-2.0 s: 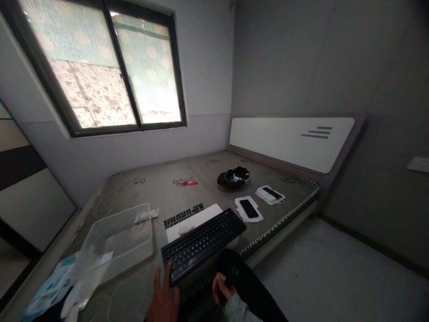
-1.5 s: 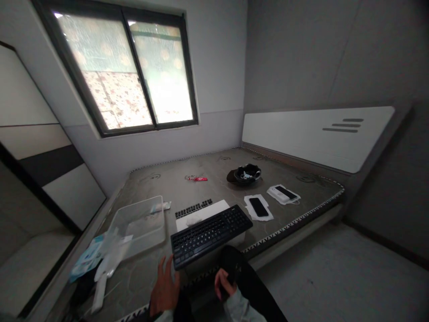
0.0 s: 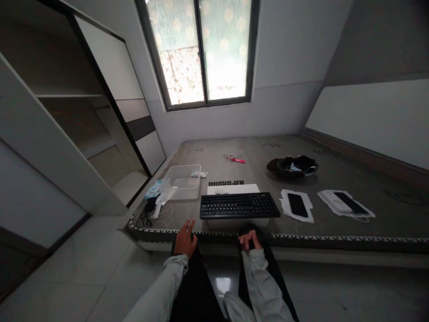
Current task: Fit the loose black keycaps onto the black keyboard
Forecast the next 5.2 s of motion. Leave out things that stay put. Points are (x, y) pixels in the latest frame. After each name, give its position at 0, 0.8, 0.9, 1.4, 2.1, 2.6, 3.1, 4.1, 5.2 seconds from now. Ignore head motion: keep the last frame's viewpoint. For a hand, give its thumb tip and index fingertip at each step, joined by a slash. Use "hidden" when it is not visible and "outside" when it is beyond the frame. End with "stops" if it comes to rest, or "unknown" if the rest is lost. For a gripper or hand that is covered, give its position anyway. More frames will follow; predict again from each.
black keycap puller tool: (255, 238) (248, 190) (248, 190) (248, 193) (246, 193) stops
left hand: (192, 234)/(194, 219) (198, 229)/(200, 214) stops
right hand: (253, 229)/(248, 237) (245, 185)/(245, 192) (245, 186)/(245, 193) (245, 189)/(245, 195) (241, 188)/(243, 195) stops

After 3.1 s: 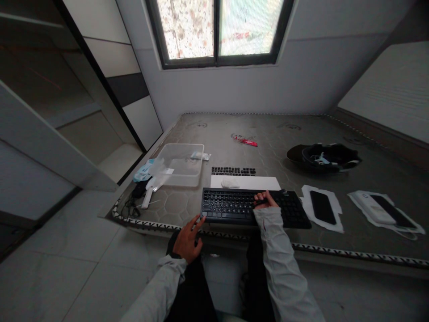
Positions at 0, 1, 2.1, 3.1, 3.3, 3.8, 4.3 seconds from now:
black keycap puller tool: (270, 196) (269, 195) (268, 194) (267, 190) (269, 191) (264, 189) (263, 189)
right hand: (266, 189)/(265, 198) (262, 190)/(262, 196) (261, 189)/(260, 196) (262, 184)/(262, 192) (264, 185)/(263, 193) (258, 184)/(257, 193) (256, 189)/(258, 193)

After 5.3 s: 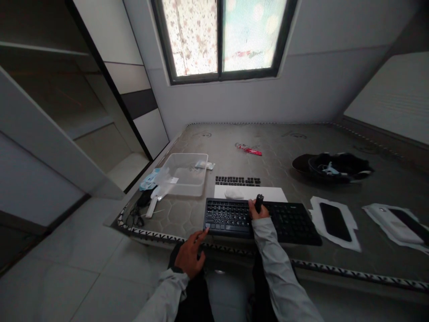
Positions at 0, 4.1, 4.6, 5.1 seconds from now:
black keycap puller tool: (258, 204) hidden (267, 216) (273, 215)
left hand: (201, 252)/(208, 229) (250, 220)/(252, 219) stops

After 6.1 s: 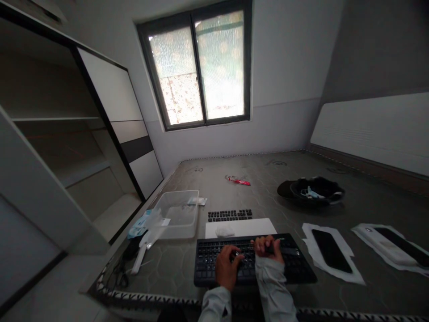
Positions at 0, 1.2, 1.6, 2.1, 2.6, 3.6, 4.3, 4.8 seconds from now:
black keycap puller tool: (271, 247) hidden (250, 242) (247, 245) (248, 242) (258, 238) (255, 236) (258, 235)
black keycap: hidden hidden (235, 248) (234, 248) (233, 249) (222, 205) hidden hidden
left hand: (240, 255)/(241, 253) (236, 251)/(236, 247) (235, 251)/(235, 246) (233, 248)/(236, 243) (238, 253)/(237, 243) (222, 208)/(224, 205) (238, 220)/(239, 218) (238, 221)/(238, 220)

